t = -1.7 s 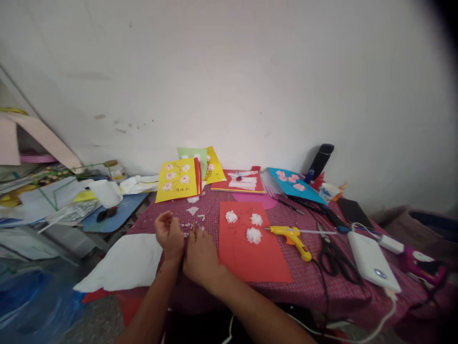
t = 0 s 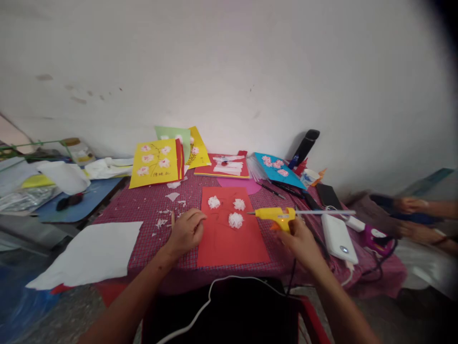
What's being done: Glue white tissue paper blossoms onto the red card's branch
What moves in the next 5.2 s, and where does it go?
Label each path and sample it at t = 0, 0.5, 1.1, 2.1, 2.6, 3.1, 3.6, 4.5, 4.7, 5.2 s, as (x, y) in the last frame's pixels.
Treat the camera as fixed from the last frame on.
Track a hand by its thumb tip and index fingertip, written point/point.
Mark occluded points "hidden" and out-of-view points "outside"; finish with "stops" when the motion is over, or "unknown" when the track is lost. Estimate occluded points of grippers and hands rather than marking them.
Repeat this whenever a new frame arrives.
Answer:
yellow hot glue gun: (281, 216) (273, 223) (273, 229) (278, 234) (264, 238) (257, 236) (256, 239) stops
right hand: (275, 228)/(279, 224) (269, 231)/(272, 243) (266, 235)/(267, 244) (272, 243)/(268, 248) (261, 247)/(263, 253) (257, 245)/(256, 249) (256, 247)/(254, 250) (255, 249)/(249, 247) (254, 249)/(248, 246) (254, 249)/(245, 242)

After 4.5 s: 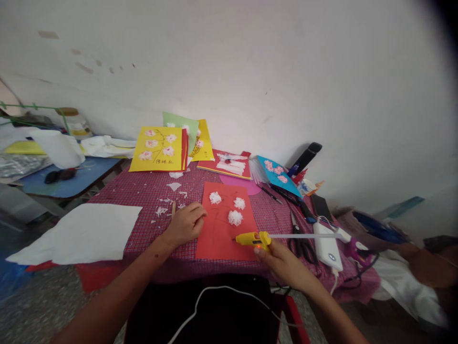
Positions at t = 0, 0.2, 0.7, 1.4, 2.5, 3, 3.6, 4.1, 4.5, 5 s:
right hand: (255, 247)/(248, 245) (255, 247)/(248, 244) (255, 247)/(245, 240) (255, 246)/(247, 244) (255, 247)/(245, 240) (255, 247)/(247, 242) (257, 246)/(250, 246) (258, 245)/(255, 250) (257, 244)/(254, 248) (261, 243)/(258, 245)

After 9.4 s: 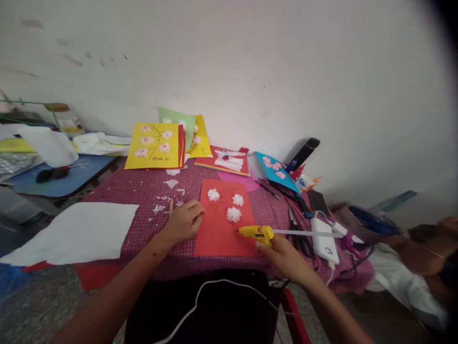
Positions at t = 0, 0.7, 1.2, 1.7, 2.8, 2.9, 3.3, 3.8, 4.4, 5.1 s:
left hand: (197, 214)/(204, 216) (197, 214)/(204, 216) (197, 214)/(204, 216) (197, 214)/(204, 216) (206, 223)/(209, 226) (206, 223)/(209, 227) stops

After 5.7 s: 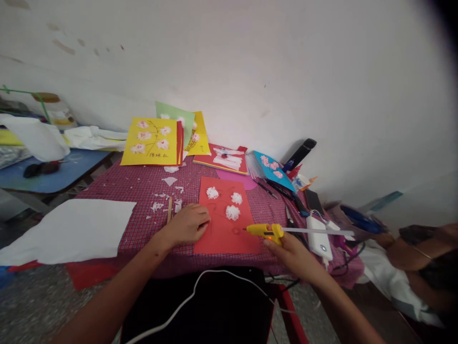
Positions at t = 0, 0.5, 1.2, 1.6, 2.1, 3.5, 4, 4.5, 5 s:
yellow hot glue gun: (269, 231) (264, 238) (268, 234) (278, 225) (271, 215) stops
small white tissue paper piece: (171, 169) (171, 169) (171, 169) (171, 169) (171, 169) (176, 169) (177, 168) (173, 176) (169, 187)
left hand: (206, 224)/(205, 227) (206, 223)/(206, 227) (206, 223)/(206, 228) (207, 223)/(206, 227) (206, 223)/(207, 227) (178, 172)/(175, 172) (176, 169)/(174, 173) unknown
right hand: (264, 241)/(258, 239) (261, 248)/(251, 239) (264, 245)/(272, 260) (272, 233)/(276, 243) (266, 219)/(265, 223) (253, 236)/(250, 235) unknown

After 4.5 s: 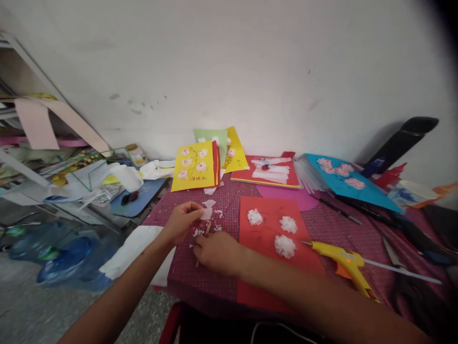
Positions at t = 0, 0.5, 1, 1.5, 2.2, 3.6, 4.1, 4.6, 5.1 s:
thin wooden stick: (203, 243) (207, 248) (321, 271) (329, 292) (330, 280) (328, 269) (316, 264) (310, 267) (315, 271)
small white tissue paper piece: (209, 203) (204, 217) (251, 243) (275, 264) (284, 274) (306, 266) (301, 274) (299, 278) (300, 281)
right hand: (200, 256)/(200, 254) (210, 252)/(207, 253) (324, 271)/(310, 256) (341, 293)/(327, 279) (341, 279)/(329, 271) (314, 264)/(314, 272) (306, 266)/(304, 274) (302, 269)/(298, 273) (303, 272)/(302, 280)

